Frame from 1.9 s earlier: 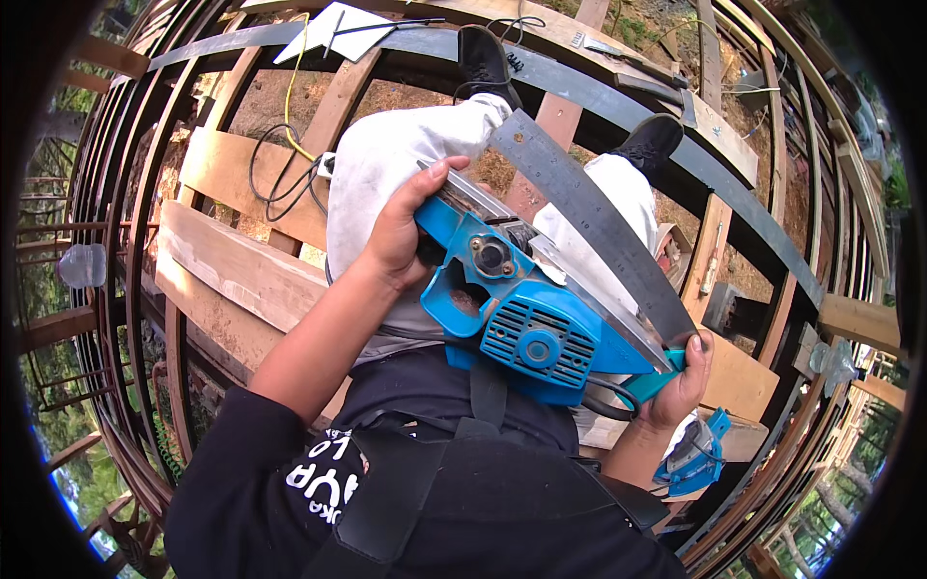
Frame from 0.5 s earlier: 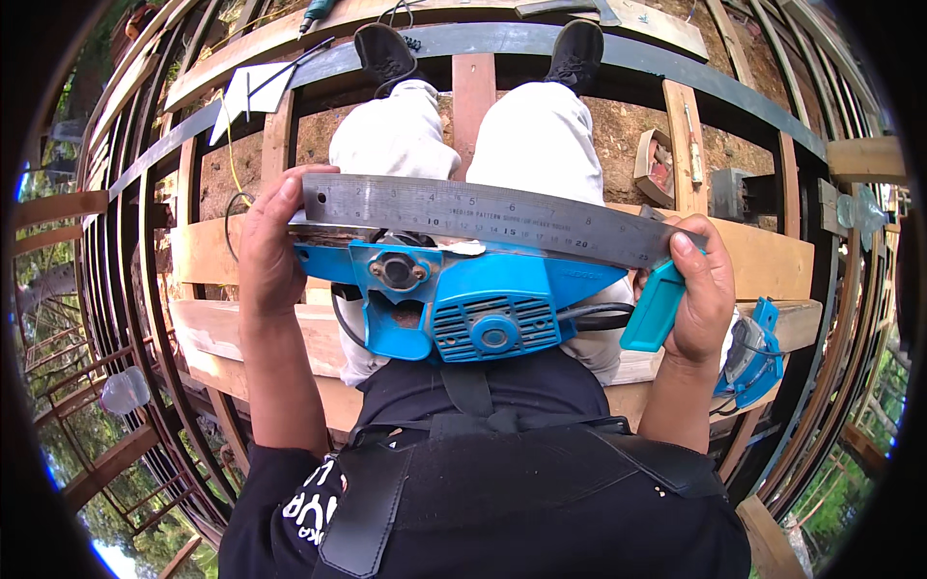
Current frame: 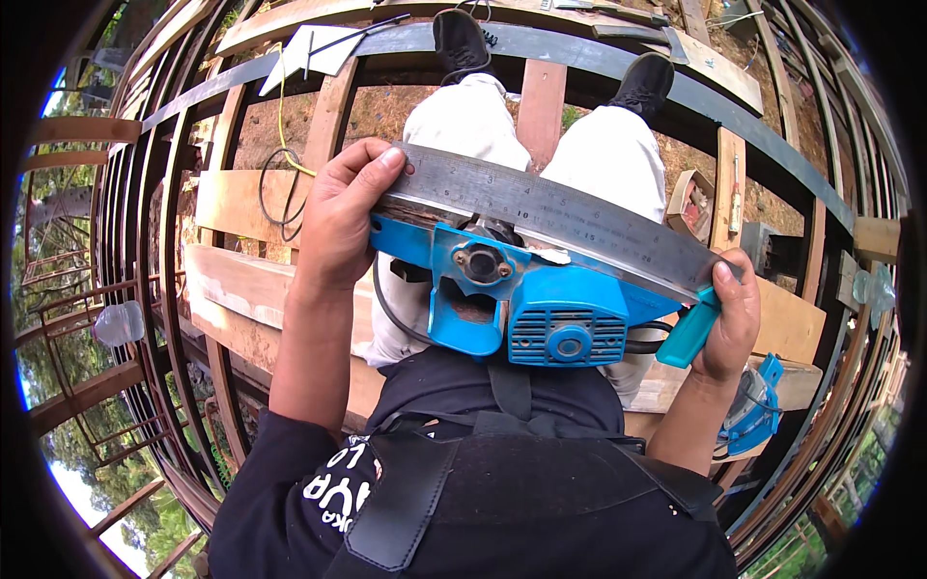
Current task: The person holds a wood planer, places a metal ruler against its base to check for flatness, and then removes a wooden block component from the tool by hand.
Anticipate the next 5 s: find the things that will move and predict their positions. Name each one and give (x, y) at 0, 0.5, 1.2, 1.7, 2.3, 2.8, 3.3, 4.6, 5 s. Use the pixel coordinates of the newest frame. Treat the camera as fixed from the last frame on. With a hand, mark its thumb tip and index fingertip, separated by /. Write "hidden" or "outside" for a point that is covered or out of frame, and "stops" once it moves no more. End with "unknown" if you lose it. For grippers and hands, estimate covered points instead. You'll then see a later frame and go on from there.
blue electric wood planer: (521, 292) (522, 295) (521, 297) (519, 296) (514, 297) (513, 300) (506, 296) (515, 301) (500, 294)
left hand: (393, 152)/(402, 167) (385, 161)/(396, 173) (386, 171)/(392, 178) (382, 172)/(388, 179) (374, 170)/(380, 176) (375, 167)/(379, 177) (370, 171)/(375, 175) (377, 170)/(379, 183) (371, 167)/(376, 175)

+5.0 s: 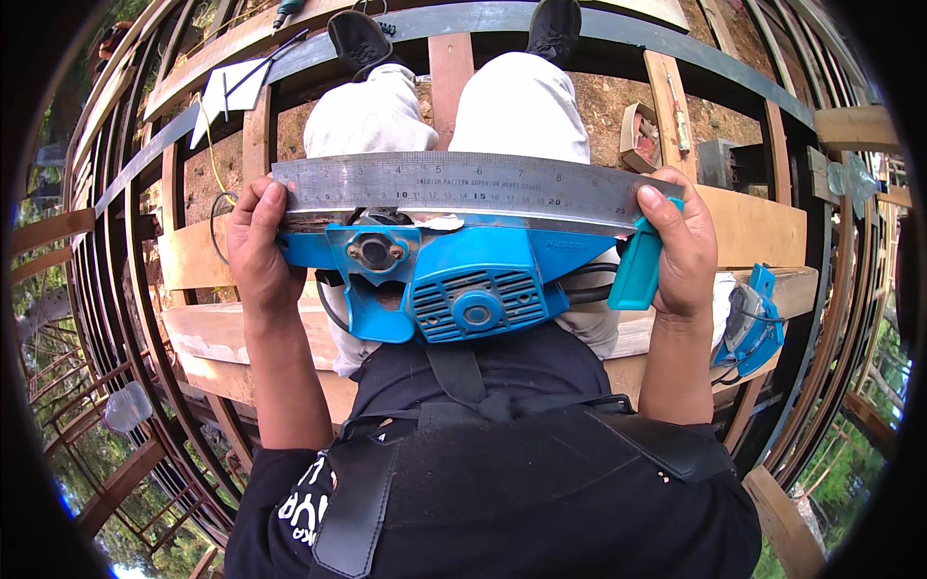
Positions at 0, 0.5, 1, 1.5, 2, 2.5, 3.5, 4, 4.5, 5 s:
blue electric wood planer: (432, 272) (435, 256) (437, 263) (447, 265) (458, 249) (448, 245) (419, 216) (434, 261) (417, 256) (438, 230)
metal square ruler with teal handle: (478, 184) (483, 171) (481, 175) (481, 176) (556, 42) (427, 138) (413, 231) (418, 208) (501, 85) (517, 118)
left hand: (275, 187)/(282, 193) (280, 177)/(288, 189) (281, 180)/(290, 192) (285, 182)/(297, 189) (328, 267)/(322, 228) (355, 243)/(347, 210) (351, 215)/(363, 215) (352, 214)/(353, 231) (276, 243)/(318, 190) (297, 180)/(359, 168)
right hand: (649, 191)/(644, 180) (648, 180)/(642, 164) (647, 184)/(645, 176) (650, 185)/(649, 185) (715, 161)/(696, 169) (629, 126)/(617, 133) (589, 200)/(576, 196) (626, 186)/(610, 195) (661, 182)/(642, 183) (677, 188)/(667, 183)

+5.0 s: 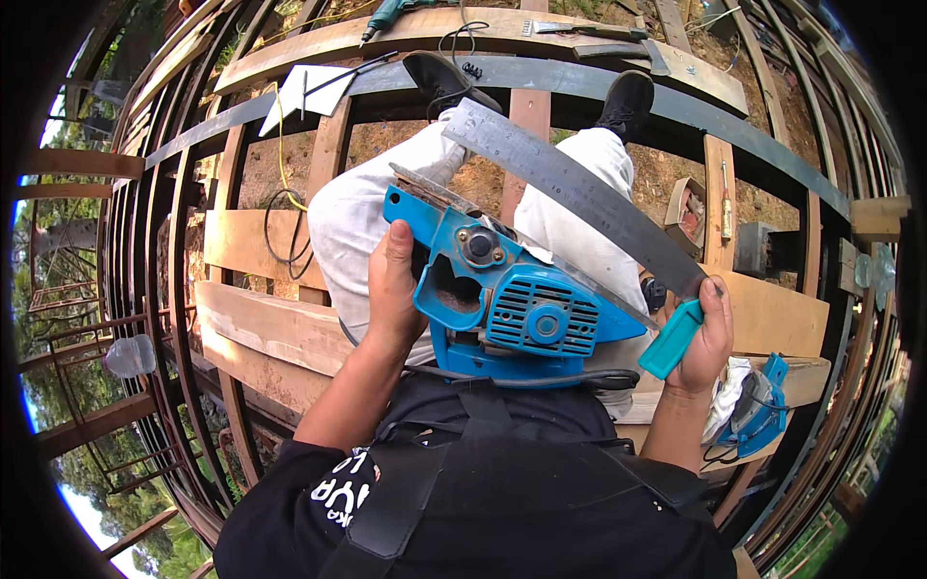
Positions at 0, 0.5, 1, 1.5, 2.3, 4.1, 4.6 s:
blue electric wood planer: (510, 289) (507, 304) (509, 309) (487, 312) (514, 315) (488, 315) (493, 318)
metal square ruler with teal handle: (591, 198) (551, 229) (563, 236) (561, 251) (553, 249) (550, 248) (533, 247)
left hand: (394, 217)/(447, 216) (387, 230)/(439, 223) (386, 234)/(439, 227) (363, 234)/(416, 218) (390, 243)/(441, 231) (395, 242)/(410, 231) (366, 262)/(398, 245)
right hand: (714, 285)/(706, 279) (693, 299)/(684, 293) (694, 316)/(688, 309) (685, 316)/(678, 311) (692, 322)/(682, 315) (685, 316)/(676, 319) (675, 301)/(667, 301)

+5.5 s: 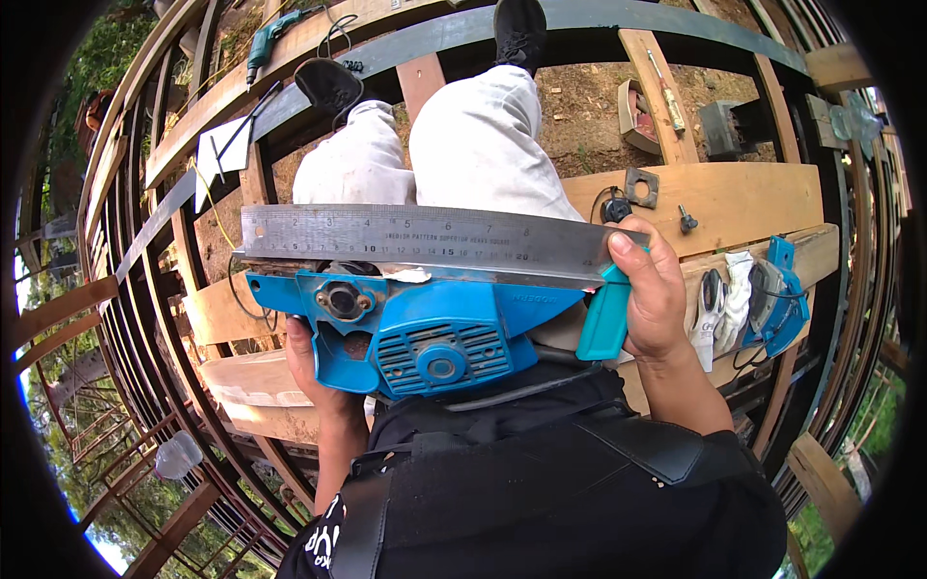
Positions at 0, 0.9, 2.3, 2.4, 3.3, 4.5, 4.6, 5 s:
blue electric wood planer: (398, 321) (420, 329) (426, 326) (425, 324) (433, 325) (423, 332) (424, 332) (431, 320)
metal square ruler with teal handle: (435, 236) (434, 233) (449, 227) (449, 224) (448, 223) (446, 232) (446, 232) (461, 198)
left hand: (282, 323)/(313, 282) (300, 323)/(326, 288) (306, 325)/(322, 283) (298, 321)/(327, 282) (283, 302)/(332, 273) (316, 320)/(310, 290) (322, 318)/(301, 292) (278, 311)/(337, 279)
right hand: (619, 234)/(607, 230) (628, 240)/(622, 246) (634, 240)/(621, 232) (633, 241)/(622, 235) (634, 242)/(623, 230) (628, 245)/(618, 236) (627, 244)/(618, 235) (642, 228)/(629, 224)

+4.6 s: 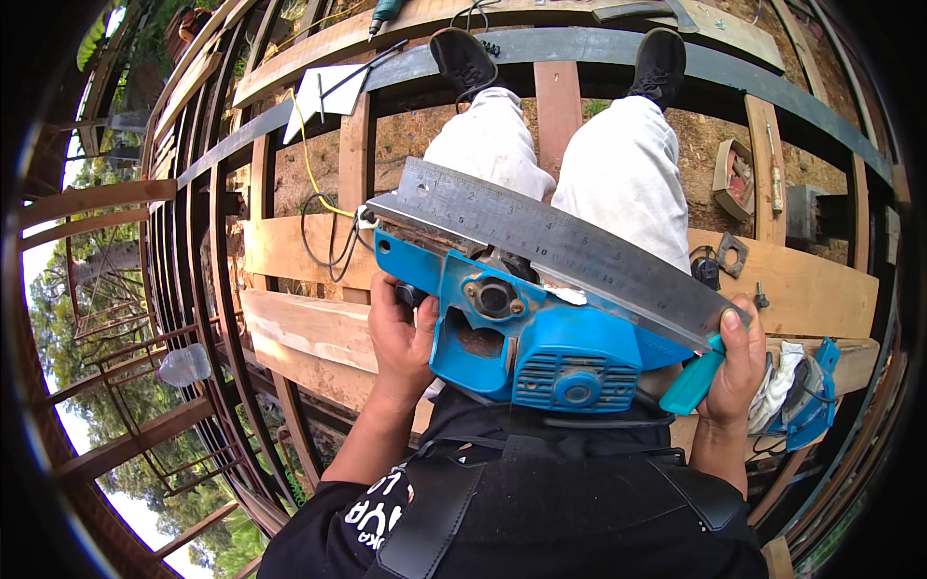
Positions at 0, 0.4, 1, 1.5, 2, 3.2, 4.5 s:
blue electric wood planer: (532, 337) (535, 327) (509, 316) (542, 317) (523, 300) (580, 311) (630, 240)
metal square ruler with teal handle: (575, 246) (597, 218) (718, 277) (695, 390) hidden hidden hidden
left hand: (434, 293)/(411, 258) (379, 270)/(450, 256) (378, 280)/(421, 252) (364, 265)/(411, 234) (400, 227)/(424, 165) (495, 240)/(537, 120) (678, 193)/(573, 69)
right hand: (731, 313)/(724, 301) (745, 302)/(735, 294) (747, 344)/(740, 341) (705, 386)/(717, 390) (601, 362)/(611, 222) (615, 371)/(666, 223) (713, 147)/(655, 122)

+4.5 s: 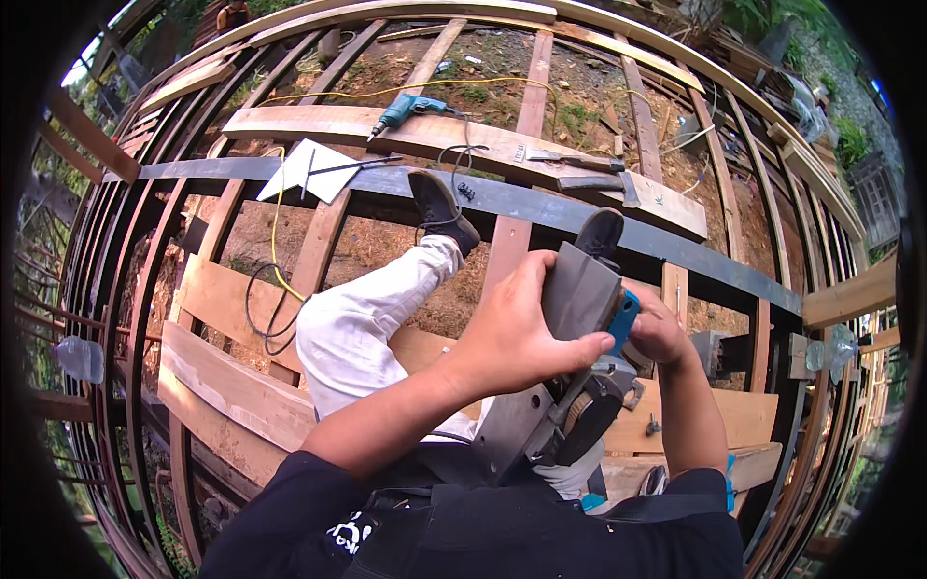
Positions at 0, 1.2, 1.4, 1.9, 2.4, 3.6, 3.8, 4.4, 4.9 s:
blue electric wood planer: (565, 373) (587, 406) (586, 410) (571, 392) (530, 380) (526, 384) (523, 384) (510, 395) (528, 384)
left hand: (604, 348)/(555, 259) (596, 425)/(606, 344) (596, 423)/(606, 334) (575, 406)/(581, 320) (515, 398)/(523, 303) (520, 397)/(525, 302) (523, 391)/(523, 300) (532, 371)/(544, 305) (629, 290)/(554, 285)
right hand: (628, 321)/(593, 298) (614, 453)/(592, 417) (600, 437)/(603, 396) (621, 397)/(592, 404) (555, 415)/(574, 368) (565, 406)/(578, 367) (560, 405)/(572, 367) (567, 392)/(585, 351) (614, 333)/(606, 307)

